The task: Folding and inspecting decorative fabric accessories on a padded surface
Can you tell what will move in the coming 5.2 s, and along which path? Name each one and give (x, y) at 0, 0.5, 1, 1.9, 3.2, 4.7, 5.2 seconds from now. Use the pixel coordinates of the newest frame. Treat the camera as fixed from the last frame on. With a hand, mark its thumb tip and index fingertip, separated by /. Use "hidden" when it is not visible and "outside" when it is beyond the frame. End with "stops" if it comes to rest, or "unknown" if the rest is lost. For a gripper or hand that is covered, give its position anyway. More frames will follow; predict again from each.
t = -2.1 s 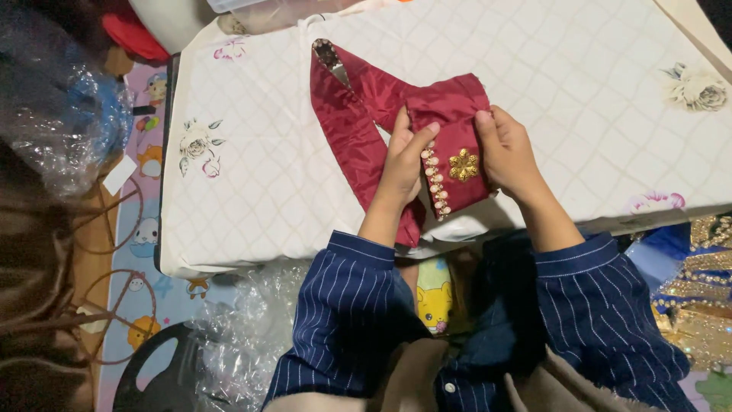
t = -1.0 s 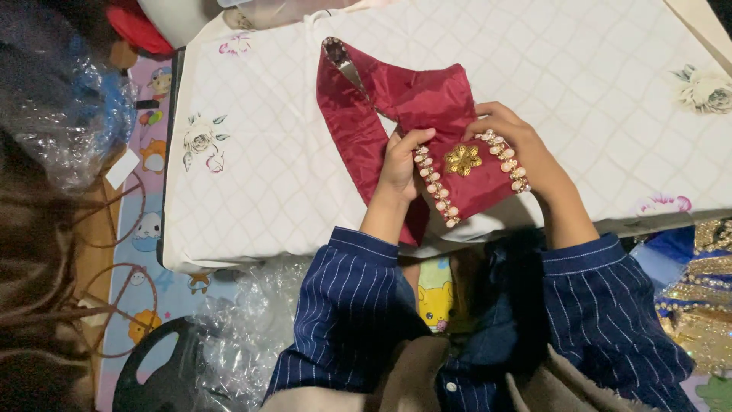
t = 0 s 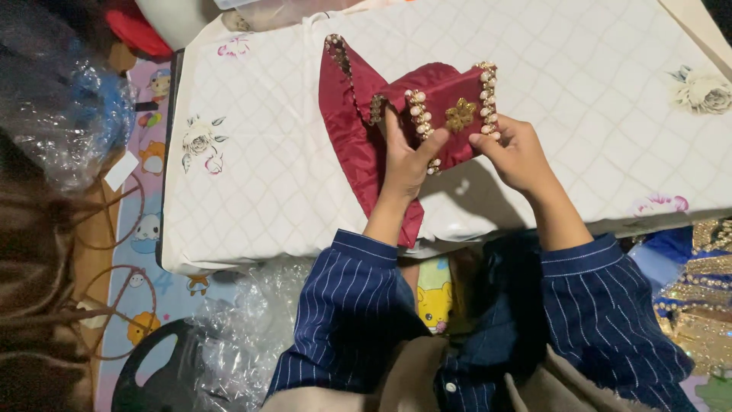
maroon satin sash with pearl trim and gold flowers: (440, 114) (448, 125) (451, 126) (456, 127) (464, 113) (448, 124) (447, 130)
left hand: (447, 141)/(406, 98) (464, 142)/(430, 92) (448, 127)/(428, 95) (451, 126)/(448, 128) (481, 180)/(455, 130) (444, 108)/(427, 98) (436, 100)/(426, 105)
right hand: (465, 137)/(469, 141) (501, 103)/(484, 118) (490, 109)/(480, 110) (488, 109)/(479, 111) (509, 94)/(496, 102) (479, 93)/(467, 113) (470, 108)/(465, 128)

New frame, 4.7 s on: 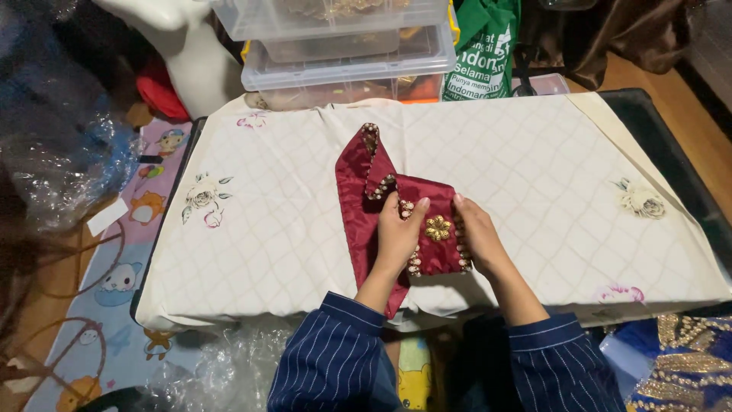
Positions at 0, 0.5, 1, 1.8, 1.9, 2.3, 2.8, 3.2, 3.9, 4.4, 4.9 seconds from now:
maroon satin sash with pearl trim and gold flowers: (432, 215) (430, 220) (432, 219) (433, 219) (433, 220) (436, 224) (437, 228) (436, 233) (428, 233) (438, 225) (434, 220)
left hand: (430, 203)/(417, 193) (423, 196)/(415, 199) (424, 196)/(420, 198) (425, 201)/(417, 191) (424, 202)/(418, 194) (438, 209)/(420, 191) (439, 213)/(430, 201) (432, 215)/(424, 202) (392, 177)/(409, 180) (414, 181)/(393, 182) (423, 207)/(420, 194)
right hand: (457, 194)/(447, 209) (450, 205)/(445, 221) (457, 200)/(453, 223) (455, 200)/(444, 216) (453, 202)/(445, 220) (453, 201)/(447, 222) (453, 203)/(450, 220) (454, 205)/(450, 222) (446, 215)/(446, 234) (461, 208)/(454, 228) (473, 198)/(456, 201)

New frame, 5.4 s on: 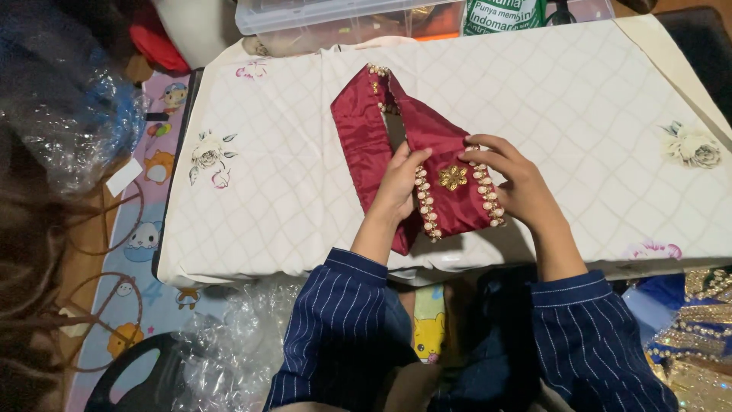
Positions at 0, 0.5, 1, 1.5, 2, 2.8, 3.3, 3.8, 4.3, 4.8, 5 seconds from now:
maroon satin sash with pearl trim and gold flowers: (448, 169) (446, 165) (449, 144) (446, 149) (454, 159) (457, 166) (458, 166) (461, 163) (463, 164) (458, 173) (462, 174)
left hand: (427, 151)/(425, 138) (428, 164)/(422, 145) (411, 129)/(431, 137) (449, 147)/(430, 127) (456, 158)/(436, 135) (468, 171)/(434, 150) (453, 158)/(443, 148) (468, 165)/(446, 157) (462, 154)/(455, 154) (451, 162)/(433, 133) (459, 166)/(437, 133)
right hand: (465, 180)/(460, 155) (475, 184)/(463, 169) (468, 165)/(476, 173) (461, 174)/(469, 171) (487, 138)/(478, 148) (484, 136)/(480, 143) (496, 131)/(480, 139) (471, 139)/(474, 143) (476, 138)/(478, 144) (490, 139)/(479, 146) (497, 143)/(498, 135)

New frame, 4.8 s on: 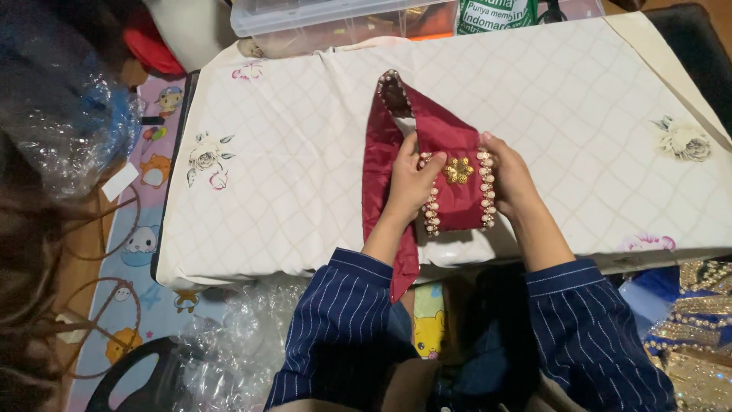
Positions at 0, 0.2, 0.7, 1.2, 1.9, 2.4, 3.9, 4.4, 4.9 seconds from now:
maroon satin sash with pearl trim and gold flowers: (455, 169) (459, 170) (460, 172) (457, 170) (455, 167) (462, 163) (456, 152) (459, 158) (458, 159)
left hand: (448, 159)/(429, 130) (456, 162)/(434, 131) (453, 165)/(433, 133) (451, 162)/(431, 132) (444, 147)/(420, 131) (456, 150)/(438, 141) (392, 122)/(383, 121) (448, 159)/(429, 154) (453, 155)/(438, 142)
right hand: (486, 135)/(476, 142) (493, 139)/(494, 131) (482, 137)/(483, 124) (468, 145)/(468, 136) (461, 144)/(462, 154) (472, 135)/(473, 148) (477, 133)/(474, 143) (466, 144)/(467, 146) (477, 135)/(466, 150)

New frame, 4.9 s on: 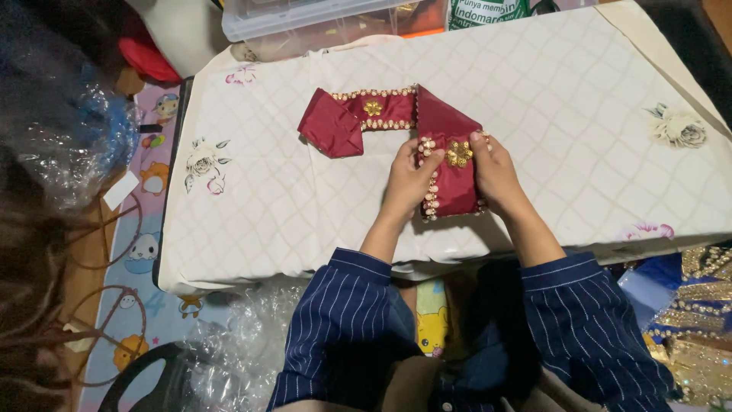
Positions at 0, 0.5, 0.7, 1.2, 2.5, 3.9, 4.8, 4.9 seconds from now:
left hand: (445, 151)/(430, 138) (436, 145)/(431, 140) (436, 146)/(431, 141) (436, 143)/(429, 134) (421, 145)/(419, 136) (421, 146)/(430, 152) (428, 151)/(436, 136) (427, 154)/(436, 133)
right hand: (468, 130)/(458, 145) (451, 149)/(455, 149) (446, 152)/(453, 156) (469, 128)/(459, 147) (456, 134)/(442, 162) (451, 193)/(455, 163) (470, 161)/(476, 167) (470, 161)/(476, 168)

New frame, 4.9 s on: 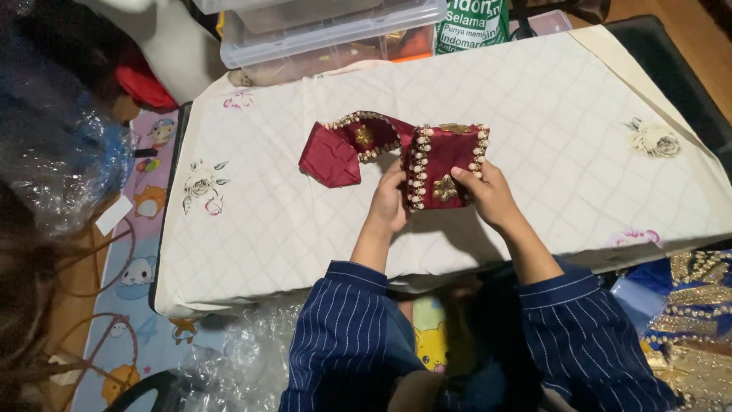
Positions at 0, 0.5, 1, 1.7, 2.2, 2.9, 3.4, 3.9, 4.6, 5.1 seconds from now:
maroon satin sash with pearl trim and gold flowers: (435, 160) (431, 161) (428, 170) (426, 172) (429, 175) (427, 178) (428, 178) (430, 177) (428, 176) (413, 168)
left hand: (412, 169)/(420, 149) (428, 159)/(395, 143) (426, 165)/(402, 140) (425, 160)/(403, 156) (436, 163)/(413, 155) (426, 158)/(411, 161) (414, 156)/(415, 162) (424, 158)/(409, 150) (432, 160)/(420, 140) (394, 144)/(392, 141)
right hand: (452, 174)/(459, 182) (444, 169)/(449, 173) (468, 136)/(449, 155) (457, 151)/(442, 158) (451, 150)/(442, 162) (443, 156)/(442, 166) (450, 155)/(448, 168) (449, 153)/(446, 165) (449, 151)/(447, 168) (457, 161)/(458, 115)

